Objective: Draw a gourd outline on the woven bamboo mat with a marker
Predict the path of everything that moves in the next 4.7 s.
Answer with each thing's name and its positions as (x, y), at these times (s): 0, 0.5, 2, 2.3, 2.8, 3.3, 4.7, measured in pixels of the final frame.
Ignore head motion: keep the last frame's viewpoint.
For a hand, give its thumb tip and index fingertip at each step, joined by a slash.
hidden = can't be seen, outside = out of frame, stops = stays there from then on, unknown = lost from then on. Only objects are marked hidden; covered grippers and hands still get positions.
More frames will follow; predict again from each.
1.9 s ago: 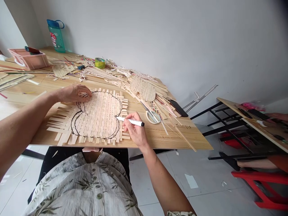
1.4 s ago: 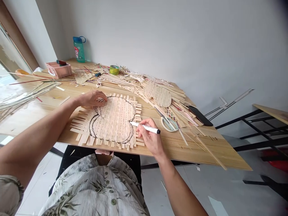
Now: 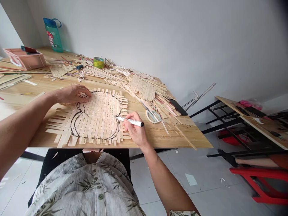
white marker with black end: (130, 121) (131, 121) (131, 122) (131, 122) (134, 122) (137, 122) (87, 127)
left hand: (91, 99)/(91, 98) (90, 100)/(91, 98) (91, 99)/(91, 98) (91, 100)/(91, 98) (90, 100)/(91, 98) (90, 101)/(90, 99) (84, 102)/(85, 101)
right hand: (125, 119)/(127, 121) (125, 119)/(127, 121) (125, 119)/(127, 122) (125, 119)/(128, 121) (127, 119)/(129, 121) (130, 118)/(132, 121) (82, 126)/(82, 125)

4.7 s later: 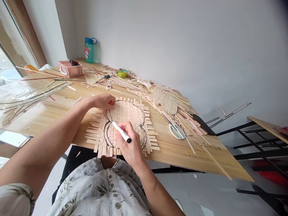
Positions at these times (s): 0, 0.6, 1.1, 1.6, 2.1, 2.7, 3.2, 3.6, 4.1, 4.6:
left hand: (112, 107)/(112, 106) (110, 100)/(111, 102) (114, 102)/(111, 101) (114, 103)/(111, 101) (114, 103)/(111, 101) (113, 103)/(111, 101) (113, 102)/(111, 101) (110, 100)/(111, 101) (114, 103)/(111, 101) (114, 103)/(111, 101)

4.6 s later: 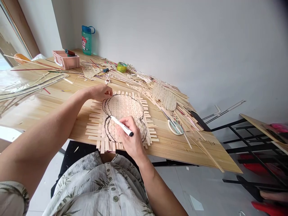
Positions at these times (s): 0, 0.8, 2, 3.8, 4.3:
white marker with black end: (122, 126) (122, 126) (123, 126) (148, 201) (161, 133)
left hand: (113, 99)/(110, 97) (113, 99)/(110, 97) (112, 99)/(110, 97) (114, 93)/(110, 92) (123, 102)/(124, 102)
right hand: (116, 125)/(119, 125) (117, 125)/(120, 125) (118, 125)/(121, 125) (153, 192)/(158, 197) (156, 127)/(157, 129)

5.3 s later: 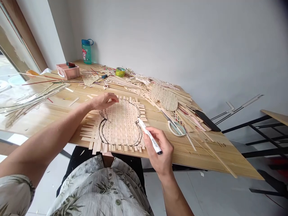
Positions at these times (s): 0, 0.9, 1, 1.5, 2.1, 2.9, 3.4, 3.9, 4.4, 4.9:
white marker with black end: (149, 136) (149, 132) (153, 130) (153, 131) (149, 131) (131, 114) (113, 94) (101, 86) (107, 85) (109, 84)
left hand: (115, 101)/(118, 104) (113, 98)/(110, 98) (112, 98)/(111, 98) (112, 101)/(113, 101) (115, 102)/(115, 102) (122, 109)/(125, 112) (107, 90)/(106, 93) (95, 84)/(95, 89) (102, 86)/(100, 86) (104, 84)/(102, 85)
right hand: (144, 135)/(145, 130) (143, 128)/(143, 128) (148, 126)/(149, 128) (150, 127)/(152, 130) (143, 128)/(145, 129) (127, 115)/(127, 111) (173, 110)/(175, 109) (182, 118)/(186, 116) (162, 108)/(164, 106) (166, 109)/(168, 106)

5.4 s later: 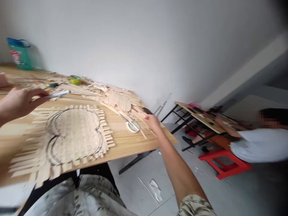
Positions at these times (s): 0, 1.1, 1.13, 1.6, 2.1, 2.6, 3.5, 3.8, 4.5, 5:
white marker with black end: (57, 95) (65, 97) (65, 97) (64, 97) (66, 98) (67, 98) (67, 98) (67, 99) stops
short flat bamboo strip: (140, 116) (83, 132) (83, 132) (82, 132) (81, 131) (83, 128) (90, 130) (89, 131) (87, 132) (86, 133)
left hand: (51, 97)/(50, 98) (60, 99)/(57, 100) (60, 99)/(57, 100) (60, 98)/(57, 99) (61, 99)/(58, 100) (61, 100)/(57, 100) (62, 99)/(57, 100) (61, 100)/(59, 101) stops
right hand: (144, 118)/(145, 118) (89, 131)/(88, 133) (89, 131)/(88, 133) (100, 123)/(98, 125) (99, 131)/(96, 129) (101, 127)/(100, 128) (106, 124)/(105, 127) (105, 126)/(104, 128) (97, 131)/(96, 132) (96, 131)/(95, 133)

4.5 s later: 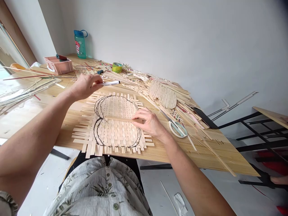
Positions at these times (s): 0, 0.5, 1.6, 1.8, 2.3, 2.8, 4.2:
white marker with black end: (109, 83) (110, 84) (111, 85) (111, 85) (116, 95) stops
left hand: (102, 84)/(102, 85) (103, 85)/(103, 86) (104, 86)/(103, 87) (104, 86)/(103, 87) (110, 94)/(108, 95) (111, 98)/(110, 99) (112, 96)/(109, 96)

